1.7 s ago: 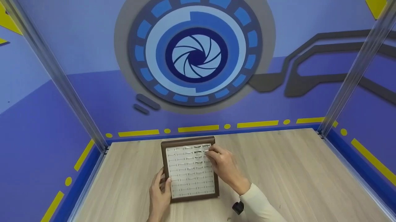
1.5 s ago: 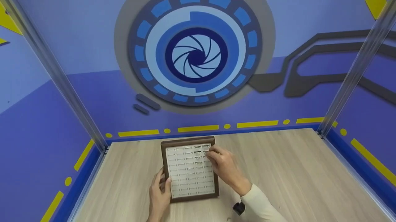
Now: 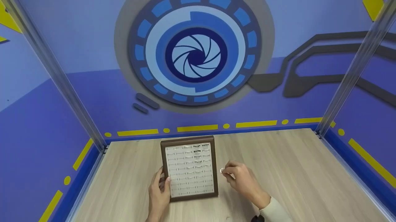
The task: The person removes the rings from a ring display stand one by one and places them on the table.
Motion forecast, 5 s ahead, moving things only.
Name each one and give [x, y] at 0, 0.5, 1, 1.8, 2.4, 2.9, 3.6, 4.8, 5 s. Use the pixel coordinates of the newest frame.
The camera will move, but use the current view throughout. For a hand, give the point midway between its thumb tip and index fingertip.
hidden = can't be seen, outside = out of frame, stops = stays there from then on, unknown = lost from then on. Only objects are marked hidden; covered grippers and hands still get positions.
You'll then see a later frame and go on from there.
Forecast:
silver ring: [222, 171] [226, 177] [228, 181] [229, 184] stops
right hand: [226, 176] [229, 181] [231, 186] [233, 188] [233, 189] [233, 190] [232, 189] [212, 156] [210, 153]

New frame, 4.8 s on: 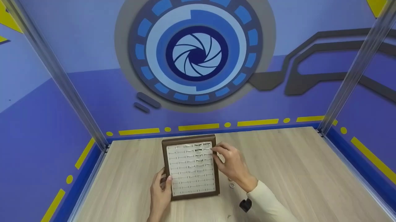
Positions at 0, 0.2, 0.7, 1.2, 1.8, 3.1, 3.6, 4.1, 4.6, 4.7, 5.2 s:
silver ring: [207, 144] [207, 144] [206, 144] [206, 144] [207, 145] [221, 162] [231, 169] [238, 179] [239, 185] stops
right hand: [214, 155] [212, 152] [208, 148] [208, 147] [209, 148] [224, 166] [234, 174] [241, 183] [241, 188] stops

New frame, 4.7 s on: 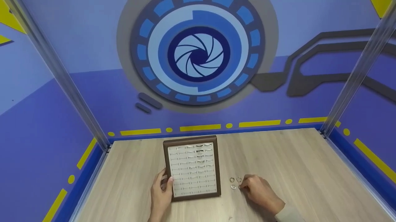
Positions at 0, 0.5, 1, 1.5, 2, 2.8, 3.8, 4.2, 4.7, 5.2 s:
thin metal ring: hidden [201, 161] [201, 161] [201, 161] [201, 161] [200, 161] [200, 162] [203, 166] [209, 169] [218, 170]
right hand: [243, 189] [244, 188] [227, 170] [209, 166] [203, 164] [204, 165] [204, 166] [206, 170] [213, 172] [220, 173]

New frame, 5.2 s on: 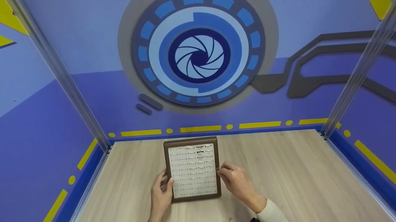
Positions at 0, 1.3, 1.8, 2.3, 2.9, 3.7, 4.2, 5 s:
thin metal ring: [218, 171] [244, 184] [246, 186] [248, 188] [248, 188] [248, 188] hidden hidden
right hand: [221, 174] [246, 188] [249, 191] [250, 192] [249, 192] [251, 182] [242, 172] [216, 162]

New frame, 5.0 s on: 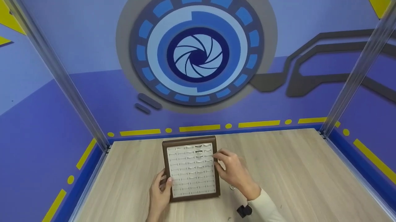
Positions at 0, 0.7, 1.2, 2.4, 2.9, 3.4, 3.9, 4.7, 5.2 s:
shiny metal ring: [199, 157] [199, 157] [199, 156] [200, 157] [200, 158] [204, 161] [211, 165] [223, 176] [228, 183]
right hand: [215, 162] [203, 160] [202, 159] [203, 160] [203, 162] [207, 164] [214, 169] [227, 181] [233, 188]

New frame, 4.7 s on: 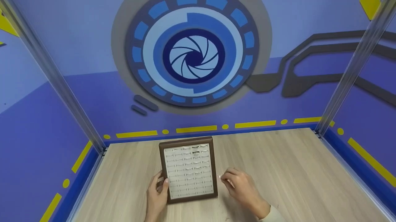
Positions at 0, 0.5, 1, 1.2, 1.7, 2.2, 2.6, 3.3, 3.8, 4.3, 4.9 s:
shiny metal ring: [220, 177] [225, 184] [228, 189] [229, 191] [230, 194] [230, 195] [231, 194] hidden hidden hidden hidden
right hand: [224, 182] [230, 188] [232, 195] [232, 196] [232, 198] [233, 198] [233, 199] [223, 184] [209, 175] [202, 166] [199, 157]

